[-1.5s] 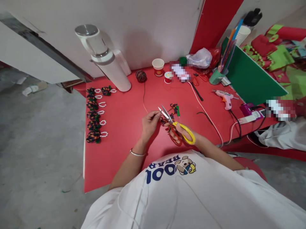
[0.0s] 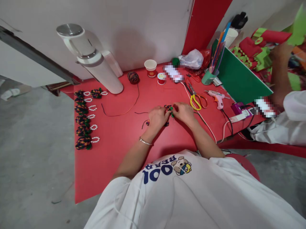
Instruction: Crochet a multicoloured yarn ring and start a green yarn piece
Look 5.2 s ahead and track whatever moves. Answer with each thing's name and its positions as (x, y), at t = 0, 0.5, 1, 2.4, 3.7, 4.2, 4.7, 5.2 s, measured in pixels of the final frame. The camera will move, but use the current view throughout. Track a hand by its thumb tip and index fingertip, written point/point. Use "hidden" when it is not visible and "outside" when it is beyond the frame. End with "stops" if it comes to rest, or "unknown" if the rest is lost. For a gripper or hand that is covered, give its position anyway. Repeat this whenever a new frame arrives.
green crochet hook: (172, 111) (174, 109) (169, 108) (166, 115) (165, 118) (166, 118) (168, 113) (169, 111)
multicoloured crocheted yarn strip: (166, 117) (162, 123) (157, 125) (154, 135) (151, 137) (151, 138) stops
left hand: (169, 112)/(165, 114) (163, 115)/(163, 115) (163, 110)/(160, 116) (158, 117)/(162, 118) (156, 118)/(162, 121) (156, 118)/(161, 122) (157, 120)/(162, 125) (157, 120)/(161, 125)
right hand: (173, 109)/(173, 106) (174, 111)/(172, 111) (167, 108)/(163, 106) (164, 115)/(159, 113) (165, 119)/(161, 116) (165, 119)/(162, 118) (166, 115)/(162, 113) (170, 111)/(167, 107)

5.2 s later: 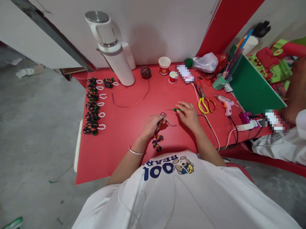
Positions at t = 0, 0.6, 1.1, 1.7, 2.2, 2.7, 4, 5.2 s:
multicoloured crocheted yarn strip: (158, 134) (158, 135) (158, 134) (155, 130) (151, 122) stops
left hand: (165, 116)/(168, 122) (168, 121)/(166, 122) (169, 119)/(168, 114) (158, 110)/(158, 110) (140, 105)/(141, 105) (150, 106)/(150, 107) (139, 103)/(138, 108) (147, 105)/(146, 108)
right hand: (178, 109)/(175, 106) (179, 98)/(178, 105) (171, 92)/(171, 98) (153, 91)/(153, 87) (148, 103)/(147, 101) (149, 101)/(149, 99) (148, 103)/(148, 102) (147, 105)/(148, 106)

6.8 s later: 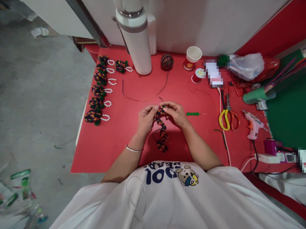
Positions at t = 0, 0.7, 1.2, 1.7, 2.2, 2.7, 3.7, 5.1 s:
multicoloured crocheted yarn strip: (163, 128) (162, 127) (167, 126) (168, 127) (166, 128) (165, 127) (169, 125) (180, 115)
right hand: (162, 108)/(159, 105) (159, 111)/(158, 102) (161, 106)/(162, 110) (160, 106)/(162, 111) (159, 109)/(160, 113) (159, 107)/(161, 112) (160, 107)/(162, 108) (191, 118)/(189, 115)

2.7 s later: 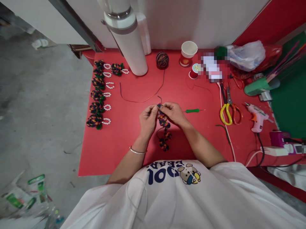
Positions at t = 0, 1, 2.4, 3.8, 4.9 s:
multicoloured crocheted yarn strip: (165, 126) (168, 124) (179, 113) (167, 119) (157, 115)
left hand: (157, 106)/(159, 108) (158, 106)/(157, 109) (152, 109)/(150, 101) (152, 117)/(155, 113) unknown
right hand: (156, 106)/(160, 111) (158, 106)/(160, 107) (190, 115)/(188, 113) (192, 110)/(191, 105) (176, 123)/(172, 124)

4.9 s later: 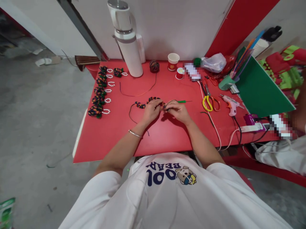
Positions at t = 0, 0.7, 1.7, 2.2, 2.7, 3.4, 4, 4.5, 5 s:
multicoloured crocheted yarn strip: (151, 102) (158, 101) (162, 106) (165, 107) (163, 110) (163, 110) (162, 114) (161, 113) (157, 113)
right hand: (167, 109)/(163, 109) (165, 106)/(161, 106) (150, 94)/(149, 92) (151, 88)/(151, 94) (151, 92)/(151, 94) (151, 92)/(151, 92) (147, 98)/(148, 99) stops

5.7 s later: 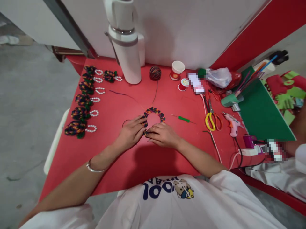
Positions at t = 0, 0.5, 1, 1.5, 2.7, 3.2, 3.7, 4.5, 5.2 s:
multicoloured crocheted yarn strip: (154, 117) (152, 105) (153, 105) (147, 114) (134, 117) (139, 118) (139, 118) (141, 126) (141, 117)
left hand: (144, 128)/(147, 128) (139, 124)/(146, 113) (140, 126)/(148, 119) (141, 125)/(146, 121) (149, 138)/(147, 123) stops
right hand: (148, 141)/(145, 136) (148, 126)/(150, 125) (149, 124)/(150, 124) (149, 124)/(149, 123) (145, 116)/(141, 105) (133, 115)/(129, 107) (172, 101)/(165, 94) (139, 149)/(142, 145) (141, 113)/(136, 103)

